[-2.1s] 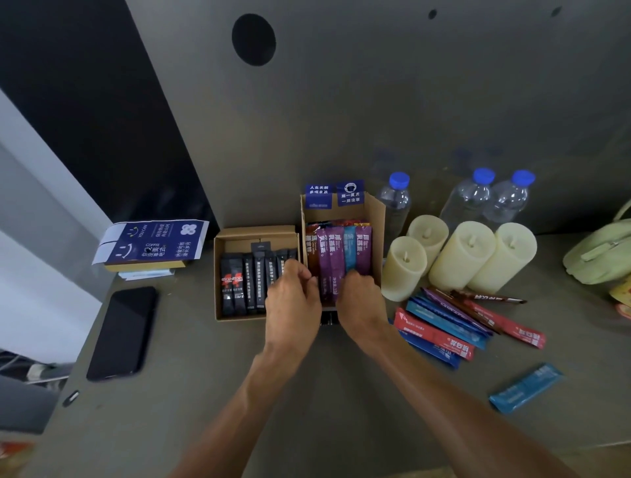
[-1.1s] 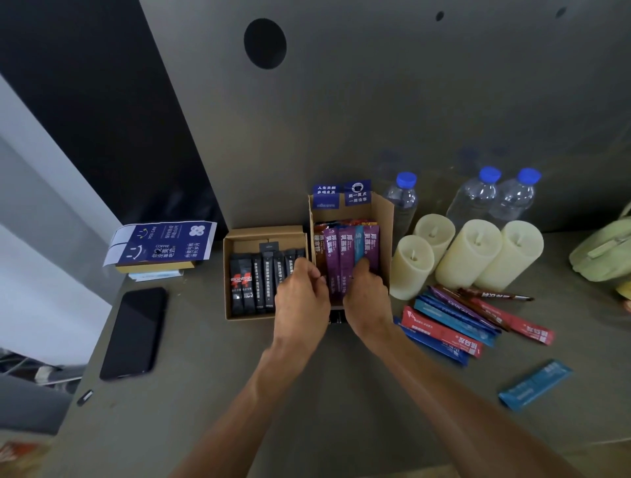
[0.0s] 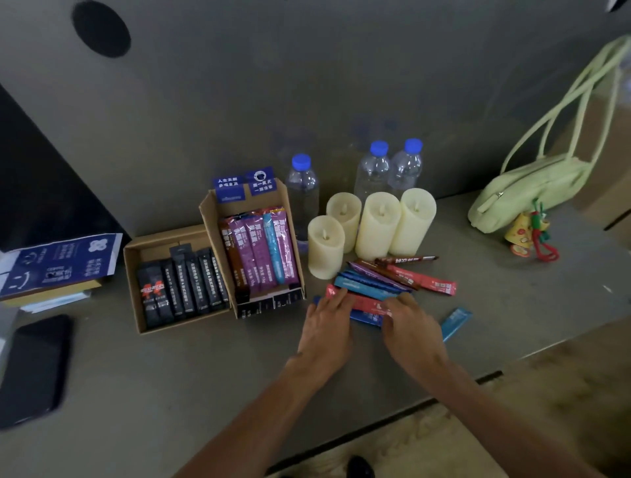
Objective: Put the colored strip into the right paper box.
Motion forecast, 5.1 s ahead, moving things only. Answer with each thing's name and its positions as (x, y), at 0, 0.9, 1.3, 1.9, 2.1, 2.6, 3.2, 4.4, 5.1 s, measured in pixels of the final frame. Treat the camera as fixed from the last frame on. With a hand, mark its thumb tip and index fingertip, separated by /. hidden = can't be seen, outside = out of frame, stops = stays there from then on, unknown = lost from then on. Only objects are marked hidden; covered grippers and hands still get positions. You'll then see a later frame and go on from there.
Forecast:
red strip packet: (361, 303) (379, 287) (373, 288) (357, 276) (354, 275) (310, 268) (238, 265) (234, 259) (234, 259)
dark blue strip packet: (359, 316) (359, 316) (359, 316) (359, 316) (359, 316) (359, 316) (359, 316) (359, 316) (349, 330)
left hand: (343, 322)/(356, 290) (366, 307)/(367, 302) (362, 311)/(363, 303) (346, 305)/(336, 298) (334, 301)/(337, 305) (296, 302)/(299, 301) (222, 288)/(216, 281) (302, 339)/(304, 338) (326, 346)/(326, 337)
right hand: (386, 314)/(385, 310) (391, 269)/(387, 269) (385, 265)/(380, 269) (363, 272)/(357, 276) (357, 273)/(350, 274) (300, 291)/(296, 294) (241, 280)/(247, 270) (310, 317)/(312, 319) (375, 328)/(370, 310)

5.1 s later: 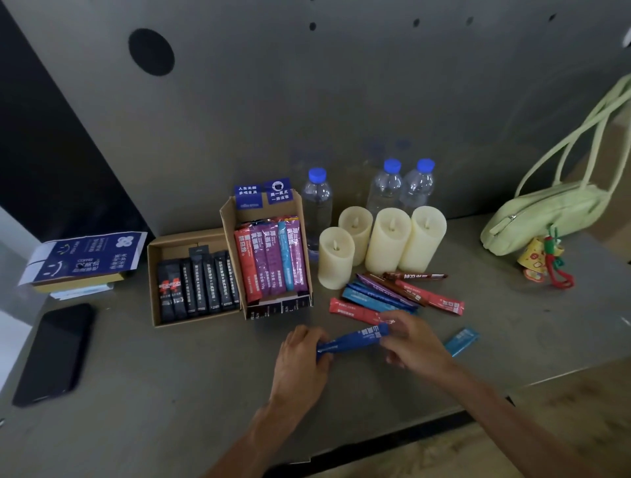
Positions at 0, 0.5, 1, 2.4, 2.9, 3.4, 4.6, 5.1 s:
dark blue strip packet: (353, 340) (358, 313) (282, 265) (283, 251) stops
light blue strip packet: (457, 344) (457, 344) (457, 344) (457, 344) (448, 351) (471, 342) (295, 247) (259, 262)
left hand: (329, 354)/(330, 345) (341, 338)/(340, 340) (281, 289)/(282, 294) (288, 276)/(288, 274) (423, 361)/(413, 358) (448, 359)/(436, 351) (272, 273)/(277, 271) (236, 269)/(234, 271)
right hand: (379, 340)/(375, 323) (362, 299)/(359, 305) (329, 287)/(325, 291) (314, 290)/(312, 292) (448, 331)/(441, 332) (470, 339)/(490, 333) (300, 267)/(302, 278) (267, 271)/(271, 267)

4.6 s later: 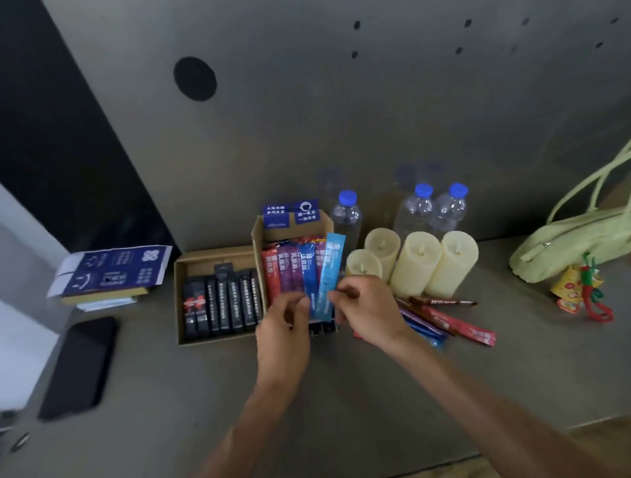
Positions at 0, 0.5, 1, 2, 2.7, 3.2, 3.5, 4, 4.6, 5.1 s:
light blue strip packet: (329, 276) (287, 285) stops
red strip packet: (398, 343) (398, 343) (398, 343) (401, 355) (409, 341) (398, 322) (383, 319) (302, 284) (306, 281) (302, 277)
left hand: (302, 299)/(307, 297) (264, 292)/(262, 294) (265, 293)/(262, 294) (377, 362)/(387, 334) (401, 361)/(403, 354) (386, 344)/(376, 334) (371, 344)/(373, 347) (302, 309)/(299, 304) (299, 307)/(295, 297) (309, 306)/(303, 290)
right hand: (330, 292)/(332, 304) (293, 294)/(297, 288) (290, 291)/(297, 286) (425, 361)/(423, 350) (425, 318)/(423, 322) (402, 309)/(399, 308) (384, 311)/(380, 312) (334, 298)/(336, 293) (334, 307)/(334, 305) (335, 308)/(337, 308)

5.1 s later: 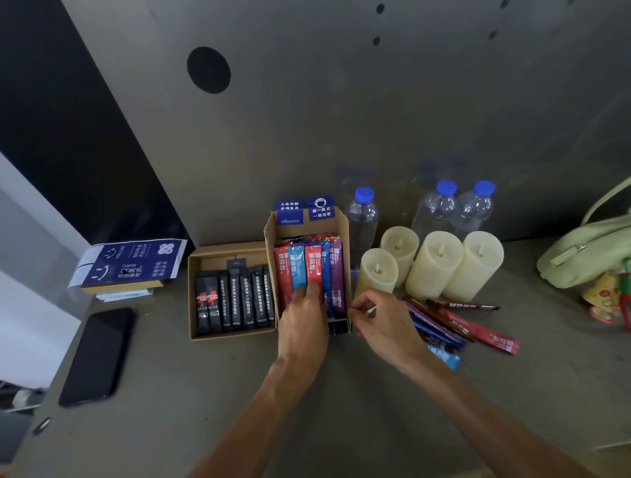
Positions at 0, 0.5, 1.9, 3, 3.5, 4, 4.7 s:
light blue strip packet: (441, 354) (441, 354) (449, 362) (338, 280) (336, 274) (334, 271) (335, 277)
left hand: (321, 306)/(315, 289) (325, 304)/(321, 302) (436, 373)/(434, 367) (338, 297)/(336, 294) (338, 295)/(334, 286) (341, 305)/(338, 284) (402, 357)/(418, 331)
right hand: (348, 309)/(349, 309) (369, 325)/(369, 326) (448, 315)/(444, 319) (350, 307)/(351, 311) (352, 306)/(350, 313) (353, 307)/(351, 317) (445, 362)/(436, 363)

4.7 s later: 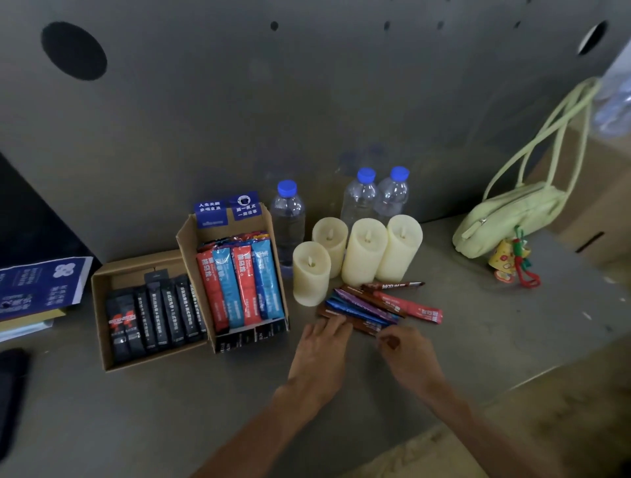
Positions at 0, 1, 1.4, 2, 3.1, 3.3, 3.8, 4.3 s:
brown strip packet: (357, 325) (357, 366) (343, 342) (228, 311) (211, 285) stops
left hand: (341, 344)/(354, 317) (348, 362)/(344, 359) (340, 347)/(343, 345) (207, 326)/(206, 328) (196, 321)/(196, 319) (225, 328)/(220, 333) (355, 329)/(364, 301) (363, 333)/(370, 299)
right hand: (381, 342)/(373, 344) (374, 356)/(371, 358) (359, 307)/(354, 310) (243, 310)/(244, 314) (218, 309)/(229, 295) (233, 322)/(242, 315) (407, 334)/(405, 338) (433, 315)/(442, 315)

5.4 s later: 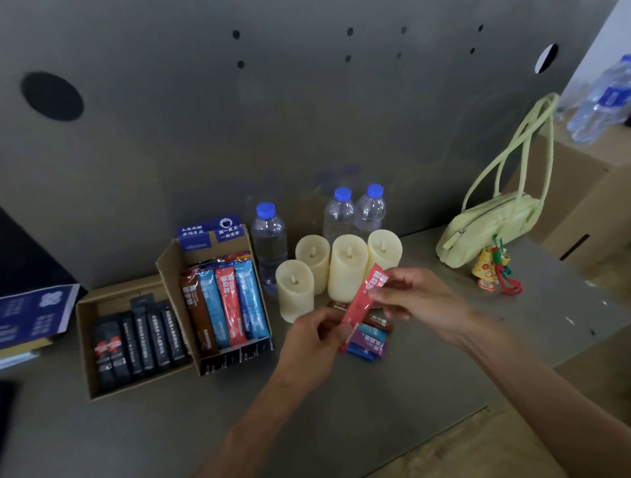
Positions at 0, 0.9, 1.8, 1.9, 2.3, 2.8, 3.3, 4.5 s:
red strip packet: (361, 304) (250, 320) (244, 302) stops
purple strip packet: (367, 342) (367, 342) (367, 342) (367, 342) (367, 342) (367, 342) (367, 342) (366, 301)
left hand: (349, 324)/(352, 321) (250, 344)/(252, 350) (243, 325)/(239, 322) (245, 323)/(240, 322) (242, 317)/(238, 322) (279, 338)/(271, 346) (340, 363)/(348, 319) (357, 326)/(361, 326)
right hand: (369, 296)/(366, 295) (262, 334)/(270, 325) (267, 329)/(271, 332) (267, 328)/(271, 332) (268, 329)/(272, 333) (324, 346)/(326, 352) (393, 345)/(392, 356) (379, 284)/(370, 289)

